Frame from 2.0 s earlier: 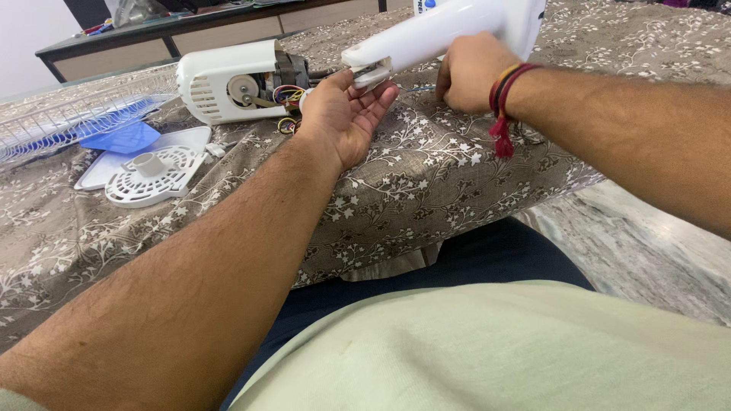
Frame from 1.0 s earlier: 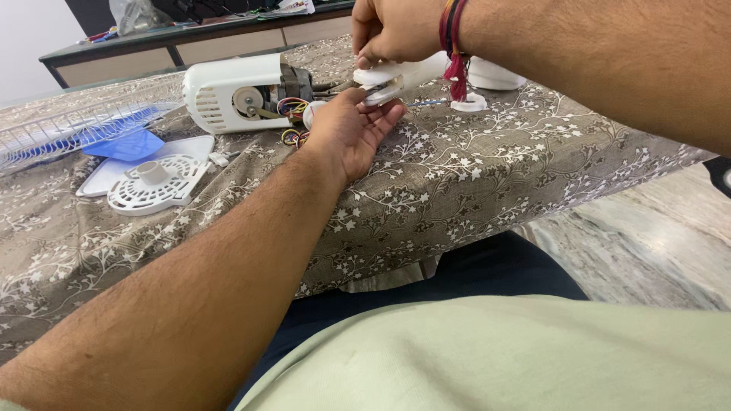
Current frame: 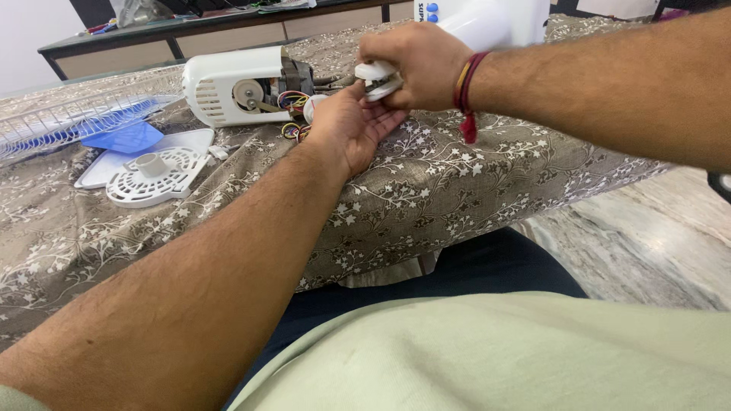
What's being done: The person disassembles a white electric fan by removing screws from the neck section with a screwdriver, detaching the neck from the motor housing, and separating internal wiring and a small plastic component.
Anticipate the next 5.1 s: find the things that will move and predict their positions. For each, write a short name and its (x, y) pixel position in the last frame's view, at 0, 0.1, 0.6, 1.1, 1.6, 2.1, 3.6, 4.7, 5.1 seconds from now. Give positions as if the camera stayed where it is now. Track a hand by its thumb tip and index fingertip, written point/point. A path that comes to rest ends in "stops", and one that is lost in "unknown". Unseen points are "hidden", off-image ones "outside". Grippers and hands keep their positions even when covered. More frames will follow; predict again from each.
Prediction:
white fan base with neck: (480, 29) (481, 31) (480, 36) (447, 69) (473, 73) (458, 61) (495, 25) (480, 38) (454, 32)
left hand: (361, 85)/(382, 86) (364, 77)/(385, 80) (360, 53)/(392, 80) (353, 63)/(384, 83) (356, 50)/(384, 76) (370, 67)/(371, 73) (373, 79)/(375, 83) (402, 69)/(401, 77) (409, 55)/(393, 8)
right hand: (377, 98)/(369, 66) (374, 101)/(370, 68) (377, 106)/(365, 73) (375, 69)/(371, 64) (404, 103)/(368, 52) (408, 80)/(381, 43) (392, 94)/(373, 58) (488, 71)/(495, 64) (450, 7)/(429, 30)

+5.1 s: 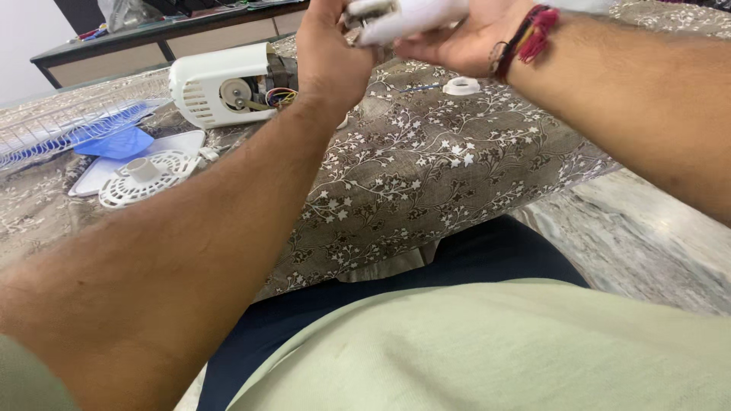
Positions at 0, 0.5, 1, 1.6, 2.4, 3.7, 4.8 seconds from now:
white fan base with neck: (440, 11) (472, 7) (469, 6) (480, 4) (487, 6) outside (496, 4)
small blue screwdriver: (421, 88) (421, 88) (421, 88) (421, 88) (421, 88) (421, 88) (408, 95)
left hand: (394, 37)/outside (389, 87)/(362, 7) (384, 76)/(359, 37) (379, 91)/(370, 46) (317, 74)/(319, 68) (289, 116)/(293, 105) (304, 121)/(294, 119)
right hand: outside/(415, 11) (441, 8)/(383, 45) (416, 11)/(370, 61) (424, 64)/(421, 71) (383, 75)/(387, 69) (469, 36)/(457, 0) (419, 94)/(415, 92)

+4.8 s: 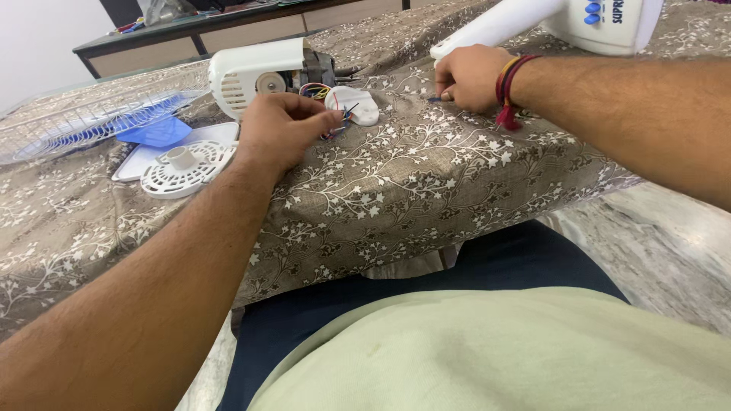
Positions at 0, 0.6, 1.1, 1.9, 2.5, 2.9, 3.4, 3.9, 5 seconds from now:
white fan motor housing with wires: (271, 76) (270, 72) (268, 80) (270, 85) (282, 62) (297, 71) (295, 57) (304, 59) (273, 64)
small blue screwdriver: (441, 98) hidden hidden (394, 92) hidden hidden hidden hidden hidden
left hand: (334, 120)/(324, 118) (311, 102)/(311, 109) (357, 71)/(360, 78) (277, 85)/(196, 42) (302, 69)/(231, 1) (300, 91)/(254, 22) (300, 55)/(255, 8) (307, 64)/(260, 17) (354, 101)/(363, 98)
right hand: (448, 98)/(443, 97) (396, 112)/(386, 111) (378, 98)/(378, 74) (364, 115)/(382, 89) (391, 96)/(389, 79) (410, 88)/(406, 80) (412, 79)/(411, 73) (407, 79)/(401, 68) (484, 84)/(488, 73)

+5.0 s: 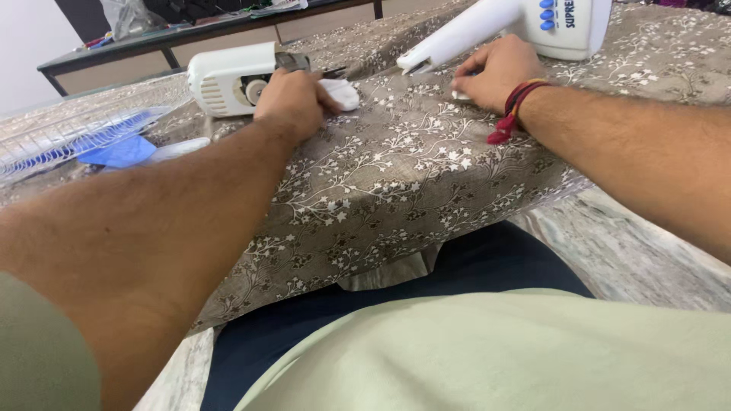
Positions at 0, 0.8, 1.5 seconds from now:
white plastic ring nut: (463, 94) (378, 90) (212, 114)
left hand: (330, 111)/(339, 108) (357, 116)/(350, 78) (230, 117)/(214, 108)
right hand: (456, 90)/(459, 79) (398, 91)/(388, 82) (368, 112)/(357, 106)

